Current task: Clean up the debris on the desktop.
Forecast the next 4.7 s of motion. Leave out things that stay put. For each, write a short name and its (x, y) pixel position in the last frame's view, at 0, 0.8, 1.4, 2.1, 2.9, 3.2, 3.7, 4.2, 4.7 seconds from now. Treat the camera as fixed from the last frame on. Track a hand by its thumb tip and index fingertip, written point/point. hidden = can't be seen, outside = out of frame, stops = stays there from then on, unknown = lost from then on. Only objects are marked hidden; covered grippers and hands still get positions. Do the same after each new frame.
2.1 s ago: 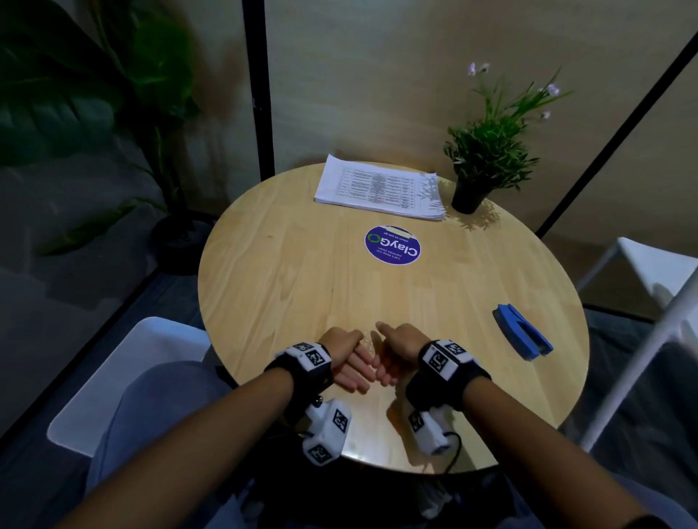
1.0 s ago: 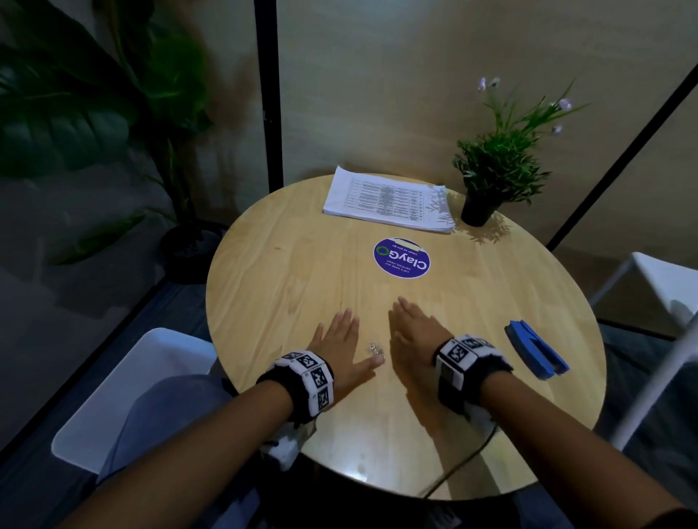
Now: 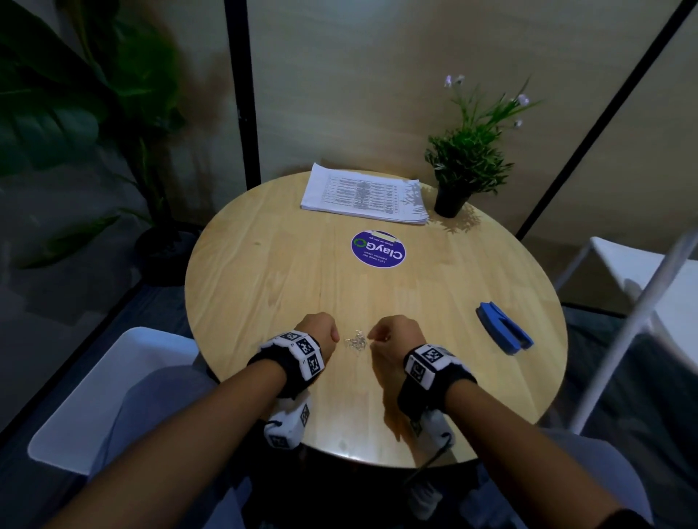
small pile of metal staples: (357, 341) (357, 341) (357, 341) (359, 338) (361, 342) (372, 344) hidden hidden hidden
left hand: (327, 338)/(336, 340) (354, 379)/(334, 330) (330, 350)/(333, 333) (326, 331)/(333, 305) (337, 349)/(344, 334) (358, 340)/(365, 333) (370, 344)/(367, 336) (365, 344)/(364, 339) (328, 320)/(329, 320)
right hand: (378, 345)/(370, 339) (416, 364)/(442, 336) (403, 356)/(407, 323) (354, 339)/(349, 337) (372, 333)/(370, 329) (387, 335)/(383, 329) (396, 334)/(393, 329) (399, 334)/(397, 328) (367, 330)/(366, 321)

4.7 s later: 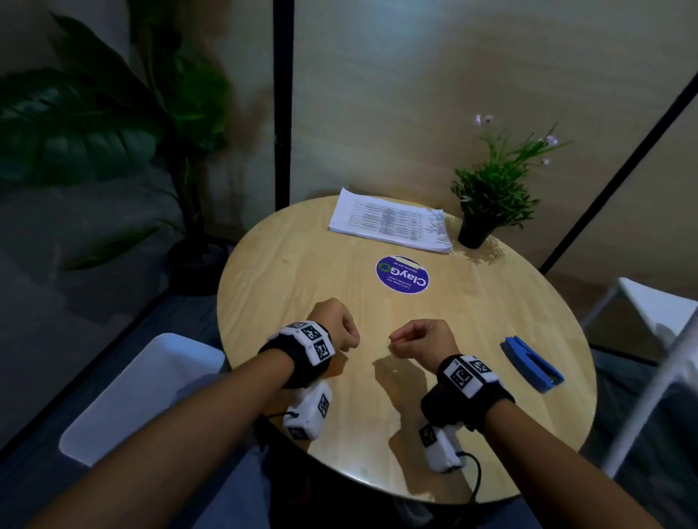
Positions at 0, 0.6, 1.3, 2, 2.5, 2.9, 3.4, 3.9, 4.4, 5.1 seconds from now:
left hand: (352, 341)/(353, 341) (133, 335)/(134, 336) (125, 369)/(127, 368) (102, 364)/(118, 359) (100, 351)/(121, 344) (198, 325)/(201, 288) (323, 358)/(313, 320) (368, 423)/(347, 356) (378, 386)/(370, 350) (355, 359)/(369, 357)
right hand: (391, 353)/(391, 344) (178, 324)/(166, 318) (149, 345)/(144, 337) (146, 329)/(126, 342) (145, 330)/(128, 324) (235, 314)/(218, 277) (433, 373)/(423, 339) (425, 408)/(418, 358) (401, 385)/(401, 374) (383, 367)/(380, 355)

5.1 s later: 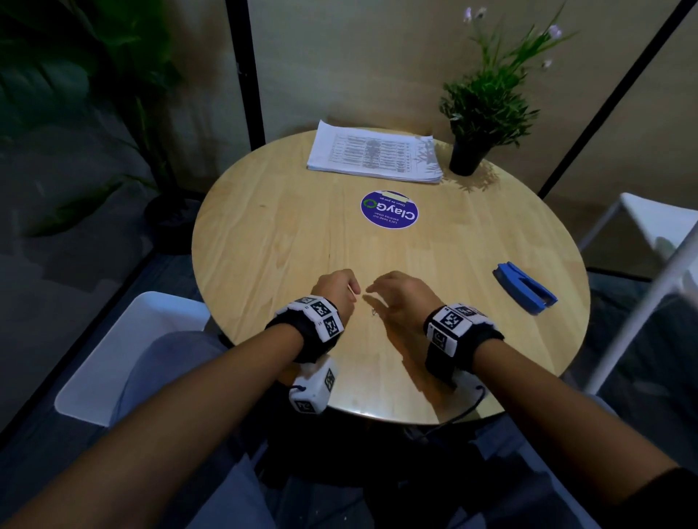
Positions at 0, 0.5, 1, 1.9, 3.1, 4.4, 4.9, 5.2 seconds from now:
left hand: (343, 299)/(357, 296) (352, 310)/(360, 304) (351, 311)/(357, 302) (369, 324)/(371, 313) (394, 319)/(389, 316) (406, 320)/(394, 313) (395, 315)/(396, 316) (396, 312)/(396, 308)
right hand: (372, 304)/(368, 293) (380, 313)/(370, 314) (379, 316)/(380, 314) (406, 310)/(408, 306) (414, 308)/(416, 305) (418, 305)/(418, 303) (420, 308)/(420, 306) (423, 310)/(421, 306)

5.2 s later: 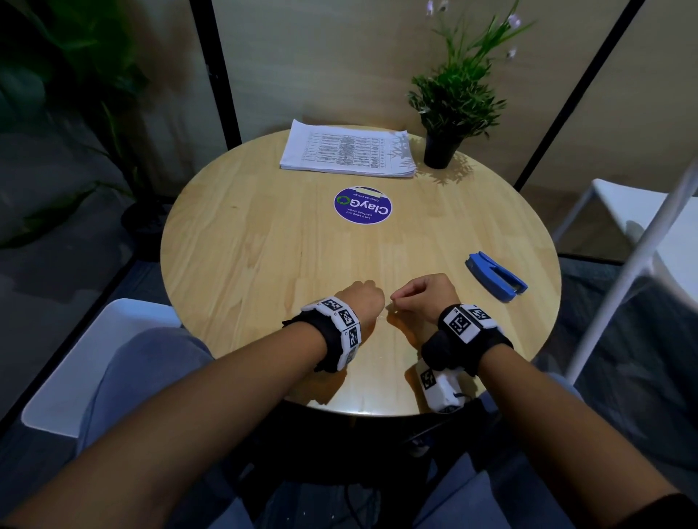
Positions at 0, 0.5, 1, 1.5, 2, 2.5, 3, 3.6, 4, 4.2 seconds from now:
left hand: (368, 306)/(368, 303) (360, 299)/(359, 304) (193, 253)/(206, 257) (70, 309)/(71, 322) (64, 333)/(81, 330) (75, 327)/(68, 338) (53, 343)/(79, 338) (60, 324)/(93, 288) (189, 274)/(195, 250) (264, 286)/(267, 260)
right hand: (394, 303)/(391, 300) (388, 301)/(388, 300) (238, 276)/(231, 272) (106, 290)/(98, 289) (98, 306)/(92, 310) (76, 307)/(82, 311) (91, 300)/(79, 311) (87, 289)/(78, 277) (239, 270)/(235, 253) (334, 279)/(328, 266)

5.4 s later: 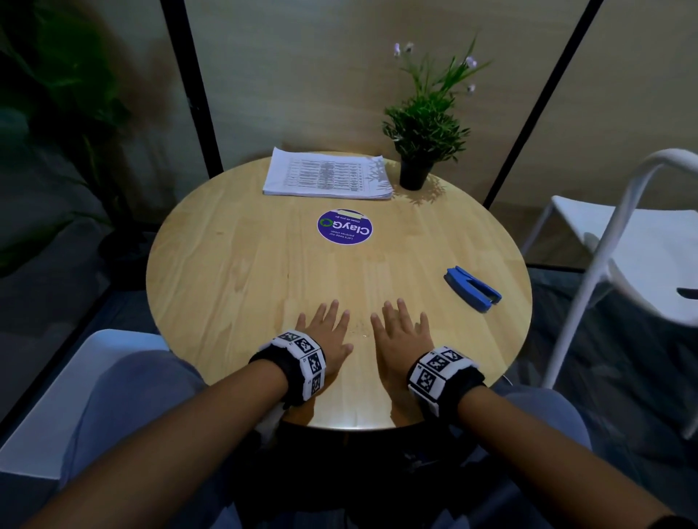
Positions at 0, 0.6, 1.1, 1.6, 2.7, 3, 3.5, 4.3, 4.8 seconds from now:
left hand: (350, 343)/(346, 309) (343, 330)/(340, 321) (341, 325)/(348, 323) (348, 333)/(350, 329) (346, 340)/(345, 329) (354, 333)/(354, 326) (348, 329)/(349, 327) (359, 338)/(355, 330) (357, 335)/(352, 338)
right hand: (384, 364)/(375, 313) (372, 342)/(377, 332) (365, 330)/(366, 317) (361, 336)/(364, 325) (360, 332)/(360, 339) (373, 321)/(371, 329) (367, 331)/(368, 335) (374, 330)/(373, 332) (359, 336)/(360, 334)

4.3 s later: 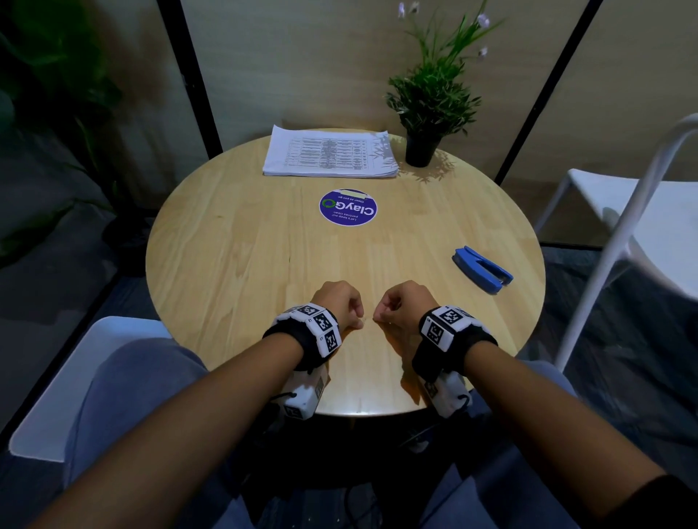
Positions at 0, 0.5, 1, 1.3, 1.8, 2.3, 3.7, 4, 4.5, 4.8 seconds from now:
left hand: (363, 322)/(359, 314) (361, 320)/(357, 322) (351, 319)/(354, 317) (353, 311)/(355, 316) (256, 267)/(258, 277) (51, 332)/(40, 333) (45, 333)/(81, 308) (158, 304)/(171, 276) (298, 348)/(289, 309) (337, 365)/(311, 325)
right hand: (379, 314)/(378, 317) (363, 320)/(365, 318) (371, 318)/(373, 316) (375, 312)/(377, 319) (311, 276)/(313, 281) (115, 296)/(127, 304) (106, 311)/(111, 308) (233, 289)/(193, 251) (404, 323)/(390, 293) (390, 348)/(380, 304)

